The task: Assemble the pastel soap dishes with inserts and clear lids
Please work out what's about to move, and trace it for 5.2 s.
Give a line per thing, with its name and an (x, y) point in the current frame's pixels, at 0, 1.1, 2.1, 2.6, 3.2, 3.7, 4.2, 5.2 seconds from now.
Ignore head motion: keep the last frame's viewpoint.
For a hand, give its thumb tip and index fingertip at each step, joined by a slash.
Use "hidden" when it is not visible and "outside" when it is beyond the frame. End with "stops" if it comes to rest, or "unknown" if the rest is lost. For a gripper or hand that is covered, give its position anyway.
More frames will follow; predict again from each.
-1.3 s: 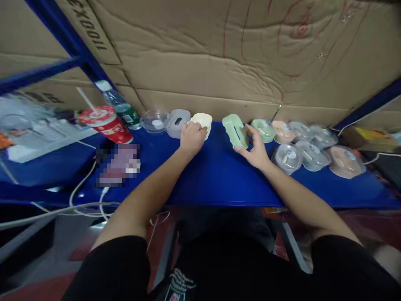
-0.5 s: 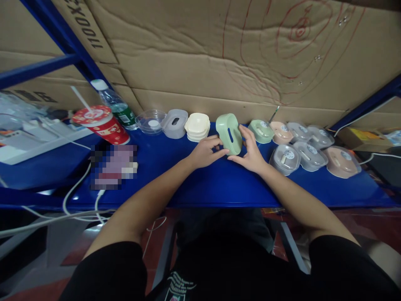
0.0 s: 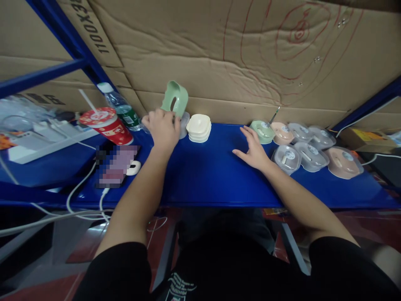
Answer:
green soap dish shell: (175, 99) (181, 114) (178, 119) stops
green soap dish shell: (263, 133) (251, 137) (236, 146) (237, 145) (237, 145) (237, 145) (235, 143) (233, 144)
clear lid with sticker: (263, 129) (253, 134) (235, 136) (170, 102) (155, 118) (153, 120) (149, 120) (149, 120)
left hand: (179, 118)/(176, 119) (183, 123)/(184, 122) (214, 140)/(212, 128) (188, 110)/(185, 106) (140, 116)/(139, 116) (141, 120)/(138, 117) unknown
right hand: (233, 151)/(239, 127) (237, 147)/(244, 132) (243, 144)/(237, 134) (240, 144)/(242, 125) (238, 146)/(240, 127) (236, 147)/(239, 129) (232, 156)/(235, 138) (251, 146)/(236, 136)

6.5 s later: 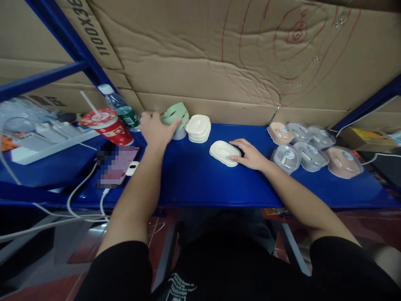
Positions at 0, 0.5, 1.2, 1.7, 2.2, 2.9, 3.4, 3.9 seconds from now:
left hand: (179, 121)/(165, 116) (180, 124)/(170, 115) (180, 126)/(177, 115) (181, 124)/(169, 114) (177, 122)/(167, 117) (180, 127)/(164, 111) (182, 127)/(163, 108) (185, 128)/(163, 110)
right hand: (230, 159)/(227, 144) (230, 159)/(227, 144) (229, 162)/(226, 146) (229, 162)/(226, 146) (229, 163)/(226, 146) (229, 163)/(225, 146) (232, 169)/(226, 148) (232, 156)/(232, 155)

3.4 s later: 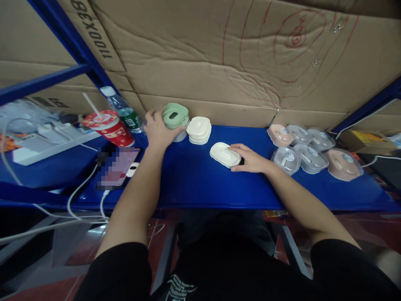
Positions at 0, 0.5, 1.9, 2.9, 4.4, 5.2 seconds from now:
cream soap dish insert: (225, 155) (224, 147) (200, 124) stops
grey soap dish shell: (286, 161) (286, 161) (286, 161) (222, 150) (225, 151) (226, 146)
clear lid with sticker: (288, 158) (288, 158) (288, 158) (221, 147) (148, 118) (136, 124)
left hand: (183, 129)/(164, 110) (185, 130)/(164, 112) (185, 127)/(163, 109) (218, 154)/(219, 136) (159, 114)/(155, 108) (218, 156)/(217, 136)
right hand: (232, 171)/(226, 150) (232, 159)/(232, 157) (240, 141)/(248, 129) (222, 162)/(222, 140) (224, 164)/(227, 139) (229, 155)/(233, 133)

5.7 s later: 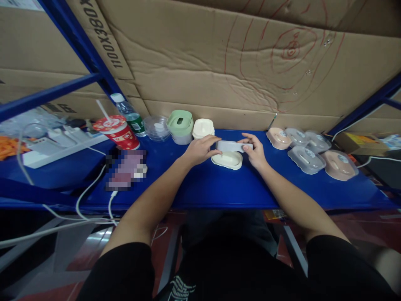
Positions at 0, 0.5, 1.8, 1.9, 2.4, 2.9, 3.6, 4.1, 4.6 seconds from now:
grey soap dish shell: (230, 146) (234, 138) (180, 114) stops
cream soap dish insert: (227, 160) (227, 160) (227, 160) (227, 160) (227, 160) (226, 157) (227, 153) (227, 151) (227, 149)
left hand: (222, 153)/(221, 140) (217, 142)/(216, 137) (183, 129)/(181, 118) (182, 128)/(180, 117) (183, 128)/(177, 118) (184, 128)/(176, 120) (183, 125)/(171, 115) (186, 128)/(170, 113) (186, 127)/(172, 115)
right hand: (243, 145)/(241, 135) (255, 139)/(247, 129) (229, 158)/(229, 142) (229, 159)/(229, 142) (229, 159)/(228, 142) (227, 171)/(224, 149) (230, 167)/(227, 145) (229, 165)/(229, 142) (229, 164)/(230, 142)

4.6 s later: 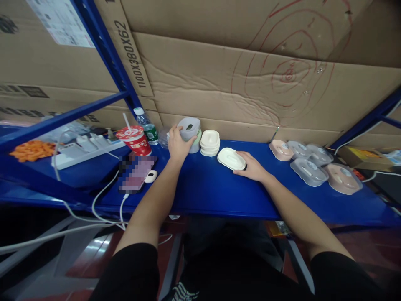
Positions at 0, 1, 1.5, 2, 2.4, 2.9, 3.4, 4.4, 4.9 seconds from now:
cream soap dish insert: (232, 159) (218, 132) (209, 136) stops
pink soap dish shell: (281, 150) (281, 150) (281, 150) (281, 150) (279, 149) (239, 158) (239, 161) stops
clear lid with sticker: (283, 147) (283, 147) (283, 147) (283, 147) (280, 146) (241, 155) (237, 155) (170, 134) (170, 125)
left hand: (194, 138)/(183, 127) (195, 137)/(181, 124) (196, 138)/(183, 124) (197, 138)/(184, 123) (201, 139)/(190, 124) (207, 141)/(197, 127) (226, 155)/(228, 148) (169, 129)/(162, 126) (173, 133)/(171, 130)
right hand: (233, 173)/(234, 152) (213, 141)/(224, 129) (203, 145)/(216, 130) (231, 145)/(242, 130) (263, 154)/(273, 145) (238, 165)/(240, 151) (257, 158)/(241, 152) (241, 159)/(242, 147) (240, 161)/(240, 149)

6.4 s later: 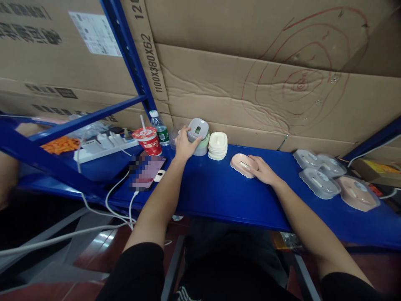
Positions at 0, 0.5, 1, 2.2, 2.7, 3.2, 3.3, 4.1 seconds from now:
pink soap dish shell: (244, 166) (244, 165) (244, 164) (243, 163) (245, 161) (224, 137) (221, 135) (197, 128)
left hand: (199, 138)/(191, 128) (200, 139)/(191, 129) (202, 140)/(190, 126) (233, 174)/(235, 153) (235, 166)/(236, 155) (224, 150)/(218, 138) (221, 147)/(214, 135) (201, 133)/(189, 122)
right hand: (246, 168)/(247, 156) (243, 177)/(244, 156) (243, 178)/(244, 156) (245, 173)/(245, 153) (253, 169)/(251, 147) (243, 173)/(244, 154) (241, 178)/(240, 158) (245, 187)/(239, 167)

